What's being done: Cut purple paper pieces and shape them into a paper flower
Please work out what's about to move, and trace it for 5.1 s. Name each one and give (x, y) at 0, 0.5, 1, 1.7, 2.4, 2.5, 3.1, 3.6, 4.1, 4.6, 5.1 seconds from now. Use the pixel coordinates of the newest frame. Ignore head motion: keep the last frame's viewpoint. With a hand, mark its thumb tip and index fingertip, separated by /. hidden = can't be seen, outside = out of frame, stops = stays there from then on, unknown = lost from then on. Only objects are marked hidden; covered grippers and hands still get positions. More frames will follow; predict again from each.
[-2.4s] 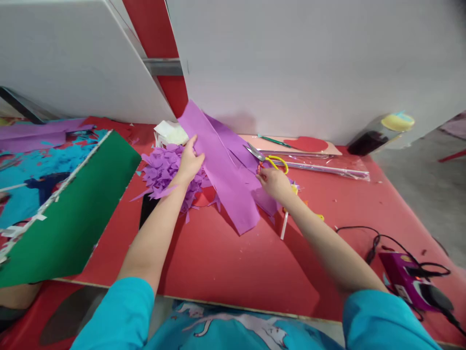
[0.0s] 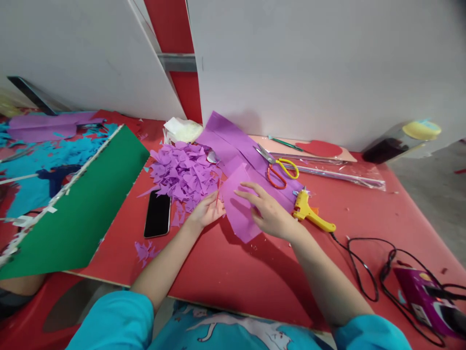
purple paper strip: (240, 202) (247, 209) (244, 217) (249, 227) (243, 210) (244, 207) (246, 206) (244, 205) (245, 205) (242, 203) (243, 201)
red petal template: (218, 193) (231, 165) (239, 186) (248, 214) (245, 223) (245, 222) (245, 222) (243, 222) (244, 221) (240, 217) (239, 216)
left hand: (220, 190)/(224, 198) (230, 162)/(232, 167) (238, 183)/(236, 190) (238, 206)/(238, 204) (232, 202)/(228, 191) (232, 201)/(228, 191) (241, 216)/(241, 200) (239, 214)/(232, 199) (241, 217)/(246, 210) (238, 213)/(240, 202) (237, 211)/(239, 200)
right hand: (256, 209)/(234, 193) (253, 214)/(248, 200) (257, 203)/(248, 199) (254, 206)/(252, 203) (249, 213)/(252, 219) (248, 213)/(252, 220) (249, 211)/(253, 218) (251, 217)/(256, 225) (252, 216)/(257, 224) (257, 212)/(257, 217) (259, 212)/(256, 209)

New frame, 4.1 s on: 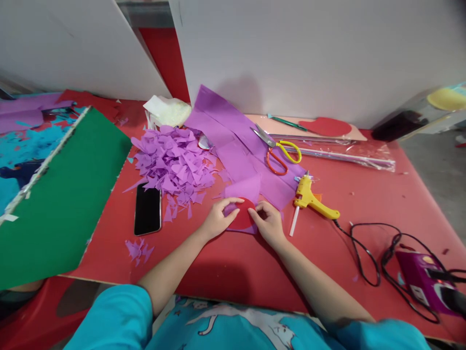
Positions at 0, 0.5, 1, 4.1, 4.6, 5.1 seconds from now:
purple paper strip: (242, 196) (239, 195) (239, 192) (224, 206) stops
red petal template: (241, 214) (237, 209) (236, 209) (218, 210) stops
scissors with red and yellow handles: (277, 151) (277, 151) (277, 151) hidden (270, 231) (269, 230)
left hand: (238, 210)/(242, 202) (234, 205)/(237, 193) (233, 203)/(235, 191) (218, 200)/(232, 182) stops
right hand: (250, 208)/(255, 216) (255, 204)/(255, 208) (258, 204)/(254, 201) unknown

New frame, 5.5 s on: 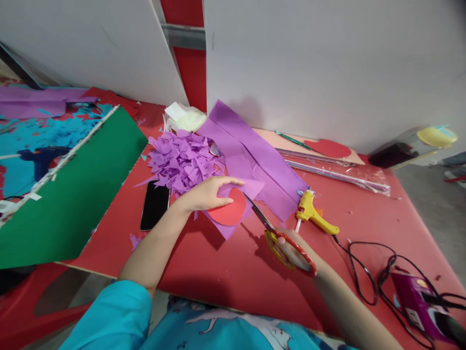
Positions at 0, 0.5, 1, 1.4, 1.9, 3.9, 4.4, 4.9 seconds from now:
purple paper strip: (233, 206) (234, 205) (234, 208) (236, 213) (236, 214) (235, 217) stops
red petal template: (229, 209) (228, 208) (230, 211) (232, 217) (234, 219) (234, 222) stops
scissors with red and yellow handles: (274, 233) (274, 230) (276, 232) (273, 230) (271, 231) hidden (268, 226) (266, 225)
left hand: (229, 200)/(244, 184) (228, 200)/(244, 184) (231, 202)/(246, 185) (232, 207)/(250, 189) (235, 210)/(252, 184) (238, 215)/(251, 174) (240, 217)/(245, 164) (242, 217)/(242, 163)
right hand: (279, 238)/(281, 249) (280, 239)/(276, 244) (290, 242)/(272, 246) (285, 240)/(274, 247) (284, 236)/(274, 251) unknown

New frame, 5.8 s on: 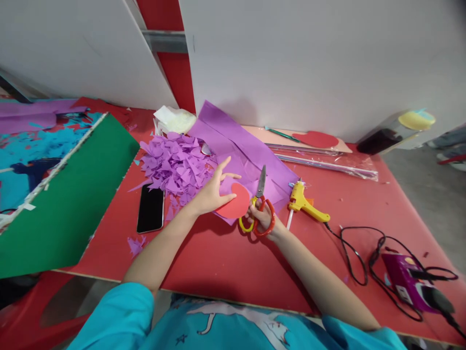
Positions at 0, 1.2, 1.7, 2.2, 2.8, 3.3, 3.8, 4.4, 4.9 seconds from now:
purple paper strip: (232, 202) (231, 200) (237, 204) (230, 194) (222, 185) (237, 197) (239, 207) stops
red petal template: (234, 201) (232, 202) (237, 205) (231, 195) (223, 186) (237, 197) (242, 206) (240, 210) (238, 210)
scissors with red and yellow handles: (258, 202) (263, 195) (271, 195) (271, 192) (251, 200) (267, 208) stops
left hand: (235, 195)/(232, 158) (237, 196)/(231, 188) (243, 197)/(241, 196) (239, 187)/(237, 186) (230, 174)/(229, 173) (244, 186)/(242, 185) (245, 194)/(246, 193) (242, 198)/(246, 199) (241, 197)/(245, 198)
right hand: (250, 203)/(251, 208) (242, 204)/(248, 198) (249, 197)/(256, 193) (253, 195)/(254, 193) (251, 215)/(241, 199) (249, 212)/(249, 208) (252, 208)/(256, 205) (248, 211)/(252, 208) (249, 210)/(253, 207)

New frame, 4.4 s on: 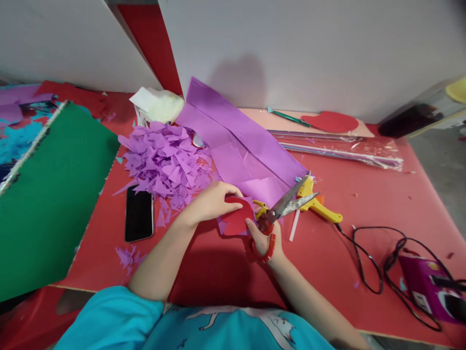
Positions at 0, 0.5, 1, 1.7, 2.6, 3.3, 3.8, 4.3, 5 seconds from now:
purple paper strip: (236, 217) (234, 217) (238, 212) (242, 209) (242, 210) (221, 182) (215, 173) (222, 178) (225, 177)
red petal template: (237, 217) (235, 217) (248, 212) (247, 213) (244, 211) (221, 181) (215, 174) (223, 178) (226, 178)
scissors with red and yellow handles: (271, 217) (272, 216) (286, 216) (288, 216) (289, 216) (260, 214) (249, 226) (251, 226) (254, 227)
left hand: (239, 204)/(244, 203) (239, 203)/(243, 202) (249, 203)/(246, 195) (245, 205)/(247, 195) (250, 203)/(248, 202) (223, 171)/(220, 163) (208, 163)/(206, 159) (218, 168)/(216, 167) (221, 168)/(219, 168)
right hand: (247, 217)/(251, 213) (248, 217)/(253, 212) (258, 212)/(264, 210) (260, 211)/(269, 208) (261, 210)/(269, 208) (253, 225)/(244, 214) (247, 241)/(234, 225) unknown

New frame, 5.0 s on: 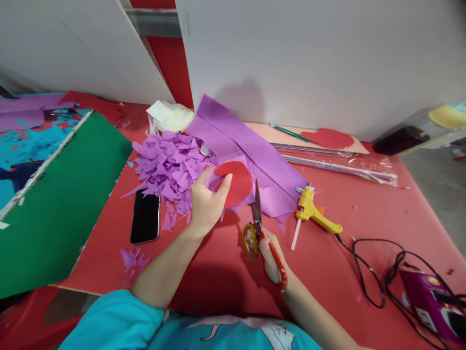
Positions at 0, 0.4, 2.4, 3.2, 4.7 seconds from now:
right hand: (263, 238)/(251, 244) (265, 236)/(253, 248) (270, 241)/(241, 235) (271, 239)/(248, 244) (265, 237)/(250, 248)

